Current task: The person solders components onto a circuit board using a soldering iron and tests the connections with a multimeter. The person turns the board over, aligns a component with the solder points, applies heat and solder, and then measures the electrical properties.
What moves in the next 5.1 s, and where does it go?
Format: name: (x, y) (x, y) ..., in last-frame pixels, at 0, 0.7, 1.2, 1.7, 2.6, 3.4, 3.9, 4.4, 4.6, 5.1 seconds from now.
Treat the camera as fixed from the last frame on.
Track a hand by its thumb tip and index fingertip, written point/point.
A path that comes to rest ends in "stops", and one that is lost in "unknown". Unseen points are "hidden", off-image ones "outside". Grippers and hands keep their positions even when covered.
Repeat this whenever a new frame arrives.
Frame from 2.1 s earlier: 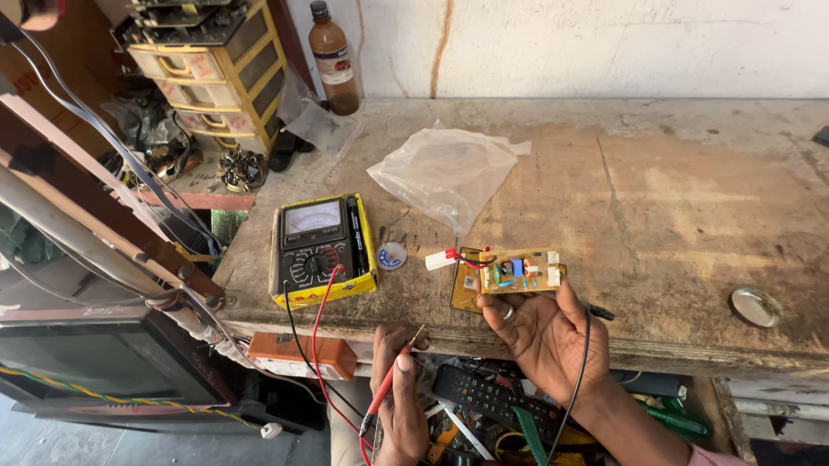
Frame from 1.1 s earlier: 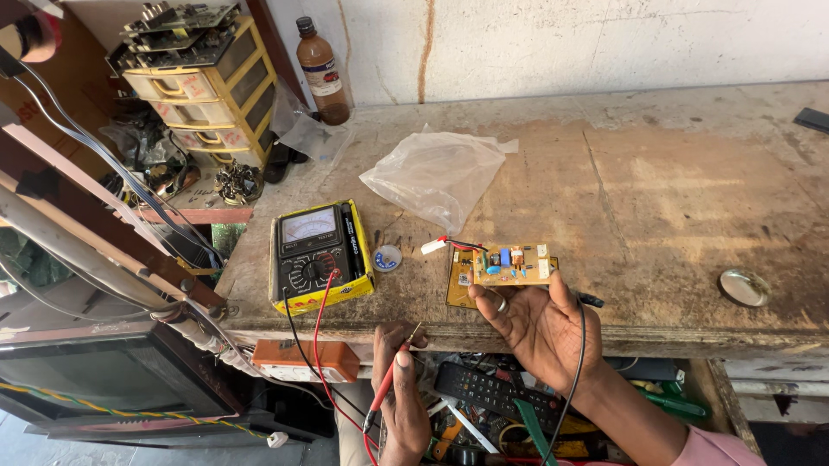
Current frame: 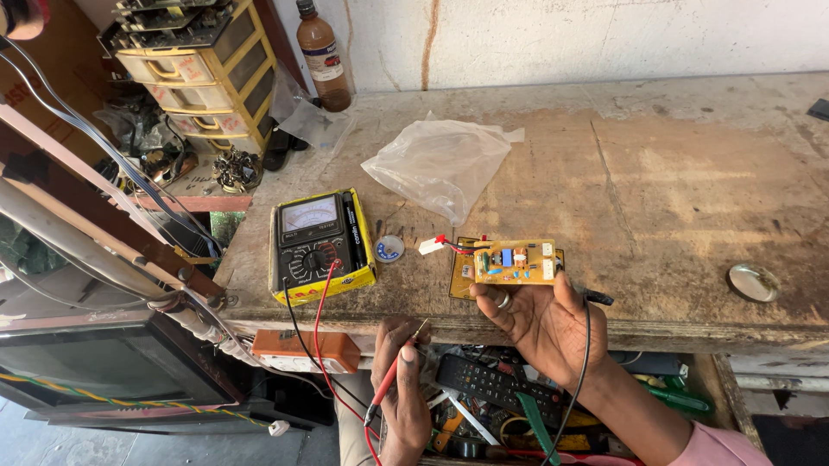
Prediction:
small green and tan circuit board: (514, 261) (465, 292) (453, 295) stops
grey multimeter probe with black lead: (593, 295) (518, 311) (498, 316) (493, 313) (497, 316) (499, 319) stops
left hand: (408, 345)/(424, 327) (404, 348)/(393, 325) (425, 342)/(414, 332) (422, 342)/(415, 337) (404, 337)/(403, 328) (410, 337)/(409, 332) stops
right hand: (566, 269)/(494, 257) (462, 332)/(500, 275) (452, 332)/(482, 279) (450, 328)/(475, 280) (455, 330)/(474, 289) (463, 337)/(477, 292) stops

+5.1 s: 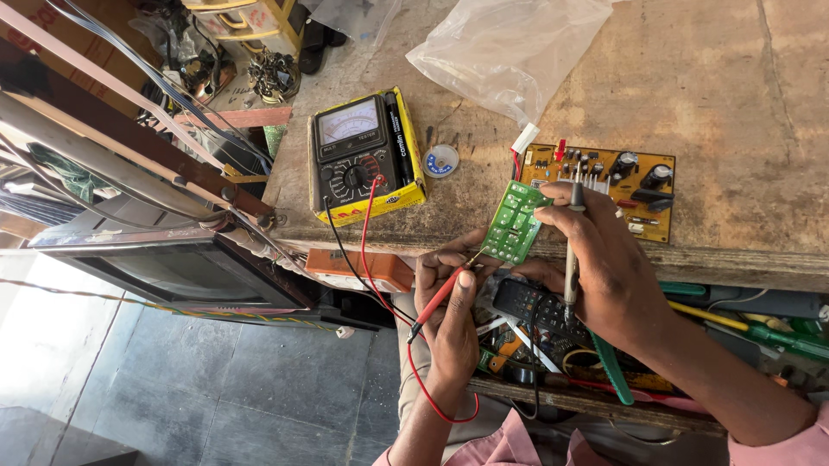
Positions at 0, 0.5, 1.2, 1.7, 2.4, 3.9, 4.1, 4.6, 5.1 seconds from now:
small green and tan circuit board: (516, 223) (509, 223) (504, 227) (502, 224) (497, 225) (505, 226) (498, 231) (488, 240) (487, 238)
red multimeter probe: (438, 299) (451, 306) (453, 310) (451, 309) (446, 303) (445, 288) (448, 301) (440, 316) (442, 313)
grey multimeter probe with black lead: (573, 252) (574, 254) (595, 268) (604, 264) (604, 265) (599, 265) (603, 270) (600, 286) (600, 285)
left hand: (468, 271)/(463, 260) (484, 280)/(476, 270) (485, 283)/(475, 262) (482, 280)/(473, 271) (473, 271)/(459, 263) (468, 257)/(453, 248) (469, 261)/(454, 259) (469, 279)/(453, 279) (473, 281)/(454, 284)
right hand: (527, 269)/(545, 211) (529, 268)/(542, 215) (550, 257)/(544, 196) (556, 244)/(548, 201) (553, 239)/(549, 210) (551, 233)/(546, 209) (553, 239)/(542, 211) (546, 258)/(543, 238) (547, 257)/(543, 241)

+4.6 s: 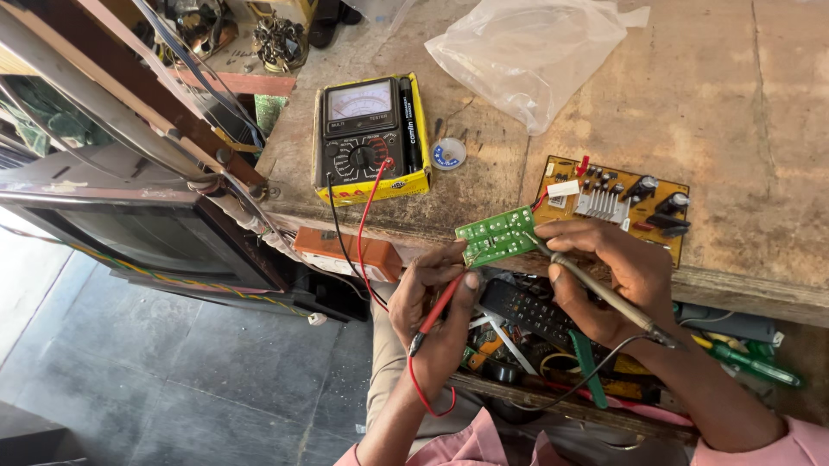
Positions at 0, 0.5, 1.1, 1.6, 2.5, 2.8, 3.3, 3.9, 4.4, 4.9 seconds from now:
right hand: (554, 262)/(554, 241) (552, 261)/(551, 244) (548, 260)/(552, 243) (549, 260)/(550, 242) (557, 263)/(558, 243) (552, 262)/(555, 243) (547, 269)/(546, 249) (541, 269)/(537, 253) stops

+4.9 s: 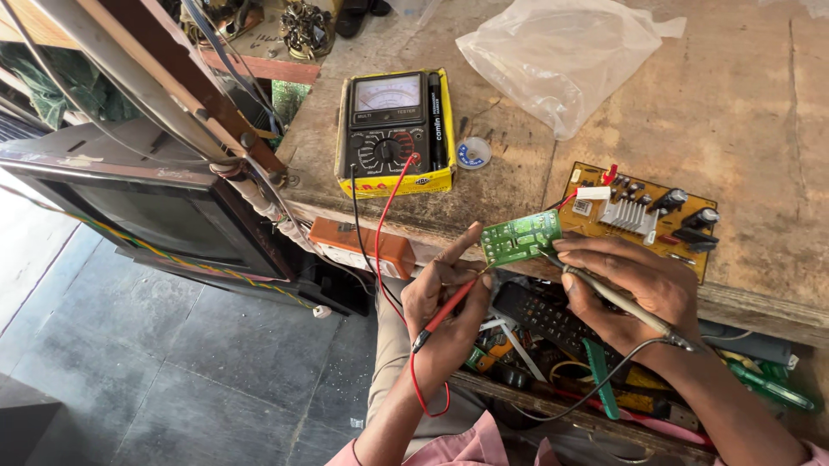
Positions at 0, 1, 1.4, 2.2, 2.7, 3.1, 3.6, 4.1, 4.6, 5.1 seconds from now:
small green and tan circuit board: (522, 238) (520, 238) (520, 238) (519, 238) (522, 246) (538, 254) (542, 278) stops
grey multimeter probe with black lead: (624, 303) (611, 308) (613, 305) (612, 305) (614, 302) (630, 304) (652, 309) (650, 303) (652, 300) (648, 288)
left hand: (486, 276)/(464, 282) (485, 276)/(465, 282) (485, 276)/(463, 280) (485, 274)/(463, 280) (482, 273)/(462, 275) (493, 282)/(471, 279) (494, 278)/(487, 271) stops
right hand: (567, 276)/(563, 257) (557, 288)/(553, 267) (553, 287)/(551, 265) (553, 285)/(552, 263) (570, 264)/(569, 240) (575, 264)/(582, 234) (587, 265)/(598, 233) (584, 262)/(587, 237) (582, 260)/(587, 234) (581, 254)/(586, 229)

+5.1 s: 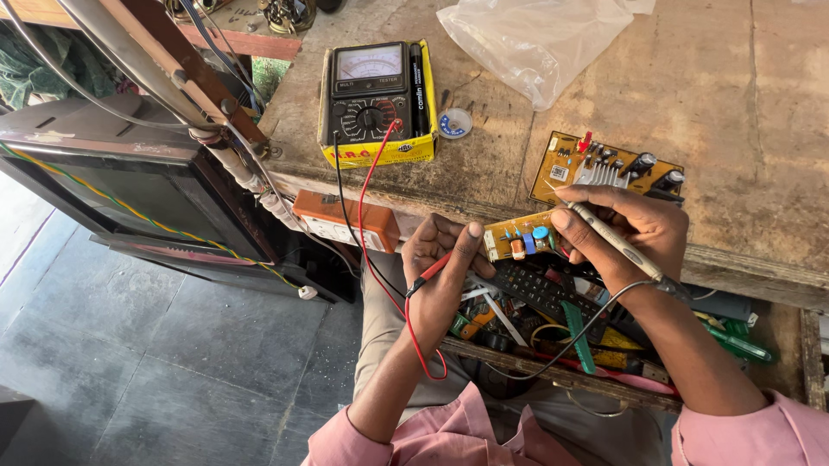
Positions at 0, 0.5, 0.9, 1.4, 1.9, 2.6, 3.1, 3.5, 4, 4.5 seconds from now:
small green and tan circuit board: (519, 237) (519, 237) (519, 237) (518, 239) (513, 231) (511, 209) stops
grey multimeter probe with black lead: (620, 243) (619, 244) (620, 245) (619, 248) (614, 261) (605, 258) (589, 256) stops
left hand: (476, 228)/(473, 237) (474, 229)/(471, 238) (474, 230)/(472, 238) (473, 233)/(470, 242) (468, 235)/(460, 229) (469, 241)/(455, 234) (474, 245)/(453, 245) (475, 247)/(453, 247) (471, 246)/(454, 247) (467, 246)/(450, 247)
right hand: (560, 215)/(564, 191) (558, 216)/(562, 192) (558, 217)/(561, 193) (557, 218)/(560, 195) (559, 226)/(565, 200) (550, 223)/(560, 195) (543, 222)/(547, 195) stops

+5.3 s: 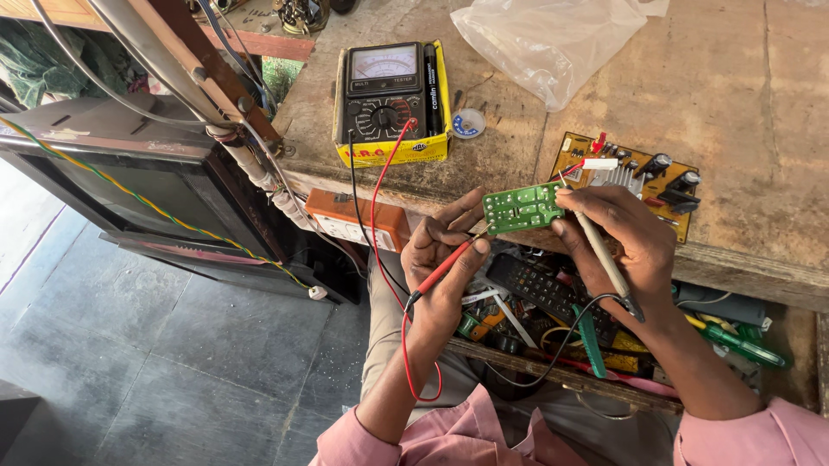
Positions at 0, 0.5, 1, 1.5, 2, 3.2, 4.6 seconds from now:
small green and tan circuit board: (523, 208) (525, 209) (524, 211) (525, 209) (526, 211) (519, 223) (516, 227)
red multimeter probe: (442, 268) (443, 266) (446, 270) (449, 269) (457, 268) (460, 269) (452, 268)
grey multimeter probe with black lead: (604, 256) (607, 256) (608, 257) (608, 258) (608, 264) (600, 272) (594, 268)
left hand: (480, 243)/(464, 247) (480, 243)/(466, 247) (486, 246)/(468, 249) (489, 246)/(470, 249) (496, 246)/(477, 219) (498, 244)/(478, 245) (487, 240)/(471, 229)
right hand: (556, 223)/(563, 193) (556, 224)/(566, 191) (557, 228)/(567, 194) (557, 226)/(566, 193) (562, 230)/(562, 202) (549, 256)/(547, 235) (542, 256)/(543, 231)

